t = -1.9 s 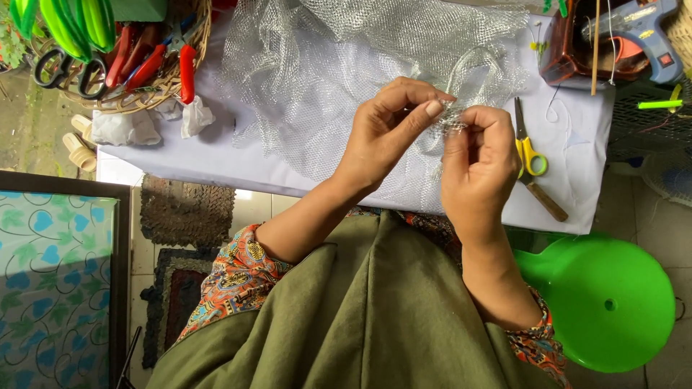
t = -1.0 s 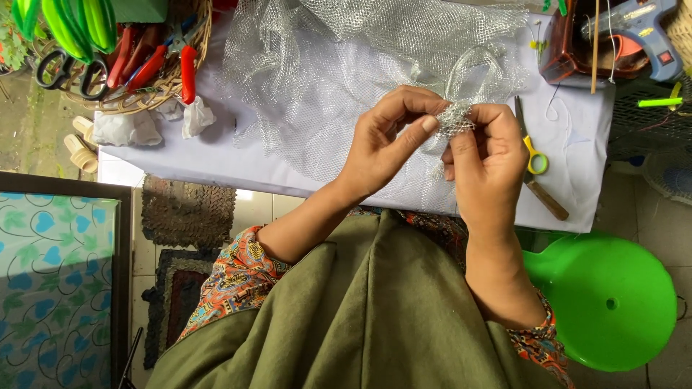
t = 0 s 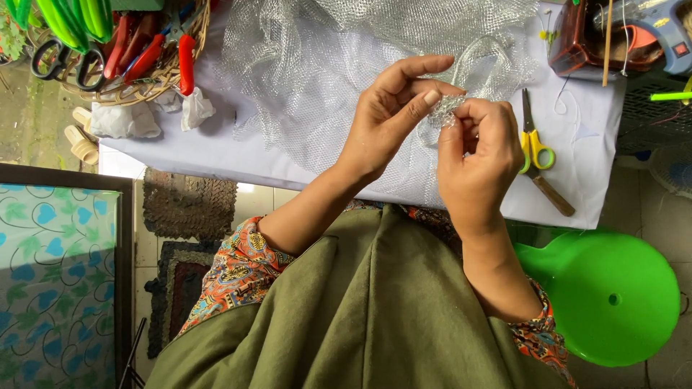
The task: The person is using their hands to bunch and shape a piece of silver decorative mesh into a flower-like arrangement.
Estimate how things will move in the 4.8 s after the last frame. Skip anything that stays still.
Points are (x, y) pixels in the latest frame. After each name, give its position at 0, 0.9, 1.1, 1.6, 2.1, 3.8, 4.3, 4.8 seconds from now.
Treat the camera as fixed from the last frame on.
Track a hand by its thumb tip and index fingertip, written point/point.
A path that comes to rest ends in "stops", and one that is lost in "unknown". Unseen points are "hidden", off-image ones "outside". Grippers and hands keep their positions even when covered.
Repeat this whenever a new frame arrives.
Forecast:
small silver mesh flower: (449, 110) (461, 110) (457, 110) (447, 107) (439, 106) (396, 82) (408, 87) (405, 86)
length of white string: hidden hidden hidden hidden (461, 235) hidden (508, 5) (508, 5)
left hand: (435, 94)/(446, 62) (456, 128)/(458, 97) (453, 124)/(448, 98) (444, 118)/(438, 101) (440, 118)/(432, 101) (394, 83)/(391, 90) (400, 91)/(402, 85) (397, 89)/(397, 88)
right hand: (460, 123)/(459, 116) (471, 118)/(471, 118) (478, 117)/(470, 112) (468, 115)/(459, 111) (456, 124)/(452, 110) unknown

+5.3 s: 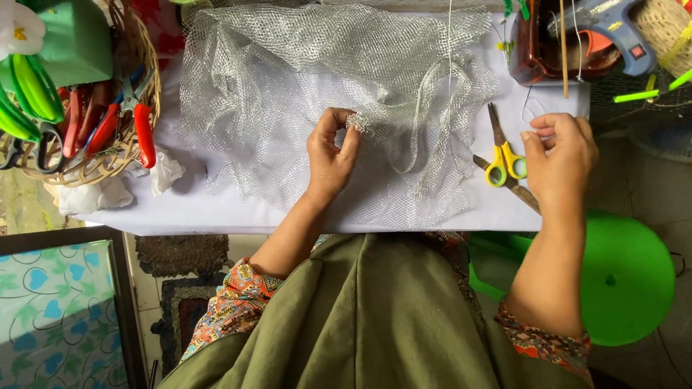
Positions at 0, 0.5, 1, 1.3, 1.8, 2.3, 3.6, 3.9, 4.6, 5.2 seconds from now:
small silver mesh flower: (360, 121) (357, 124) (356, 124) (355, 124) (354, 123) (359, 123) (435, 140) (336, 73) (383, 109) (376, 116)
sewing needle with thin thread: (528, 96) (528, 96) (528, 96) (528, 96) (525, 123) (515, 125) stops
left hand: (354, 125)/(353, 128) (351, 128)/(351, 129) (350, 128)/(349, 129) (349, 128)/(350, 129) (351, 128)/(349, 130) (355, 127)/(354, 128) (422, 147)/(431, 136) (343, 83)/(349, 68) (381, 111)/(382, 113) (373, 120)/(371, 119)
right hand: (530, 135)/(536, 126) (537, 140)/(533, 140) (546, 118)/(544, 108) (538, 120)/(544, 123) (550, 112)/(533, 105) (574, 159)/(565, 145) (424, 138)/(382, 105) (452, 193)/(390, 142) (514, 143)/(511, 135) (526, 124)/(531, 124)

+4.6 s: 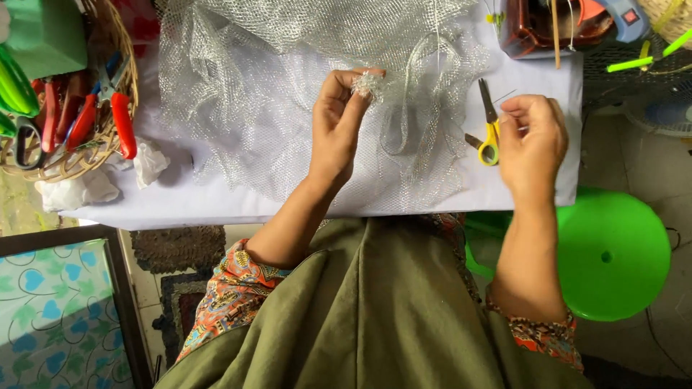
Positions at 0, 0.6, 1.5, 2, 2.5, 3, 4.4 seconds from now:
small silver mesh flower: (368, 85) (362, 94) (368, 100) (381, 106) (374, 110) (374, 110) (384, 122)
sewing needle with thin thread: (505, 96) (505, 95) (512, 109) (460, 120) (377, 127) (377, 129) (384, 131)
left hand: (366, 87)/(367, 90) (359, 98)/(357, 97) (366, 103)/(363, 104) (376, 111)/(374, 112) (374, 115)/(373, 110) (373, 114)/(372, 109) (372, 126)/(375, 121)
right hand: (506, 119)/(503, 110) (518, 99)/(523, 98) (527, 98)/(532, 95) (479, 121)/(468, 113) (398, 130)/(396, 122) (406, 124)/(394, 125) (401, 131)/(391, 128)

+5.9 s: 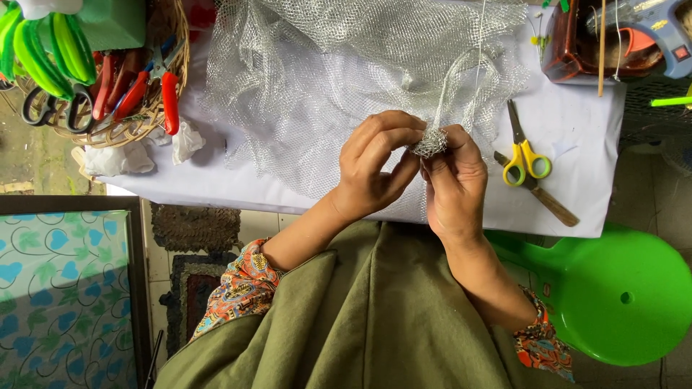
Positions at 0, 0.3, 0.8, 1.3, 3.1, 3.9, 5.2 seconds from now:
small silver mesh flower: (430, 142) (432, 141) (434, 142) (419, 148) (372, 97) (401, 114) (415, 121)
sewing needle with thin thread: hidden hidden hidden (438, 140) hidden (424, 122) (434, 119)
left hand: (415, 138)/(421, 137) (421, 140)/(423, 139) (421, 139)/(426, 140) (405, 145)/(411, 142) (371, 98)/(367, 93) (399, 115)/(398, 112) (407, 120)/(411, 115)
right hand: (427, 144)/(429, 147) (430, 147)/(432, 149) (427, 148)/(431, 142) (447, 136)/(446, 128) (592, 71)/(583, 53) (432, 118)/(436, 118) (446, 117)/(445, 116)

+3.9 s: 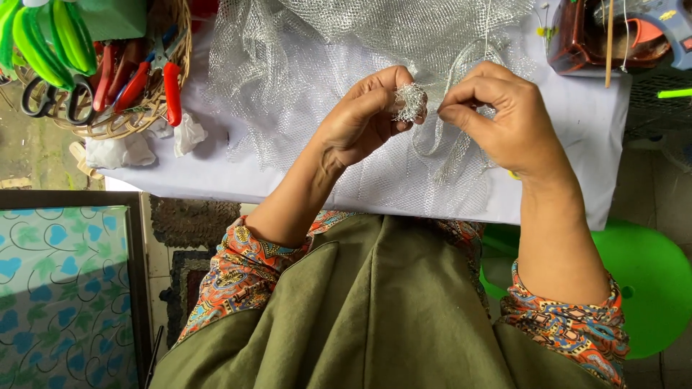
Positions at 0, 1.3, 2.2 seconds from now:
small silver mesh flower: (409, 103) (423, 110) (427, 109)
left hand: (406, 104)/(406, 101) (415, 109)/(419, 104) (420, 108)/(420, 104)
right hand: (440, 107)/(443, 107) (454, 106)/(454, 105) (447, 110)/(443, 107)

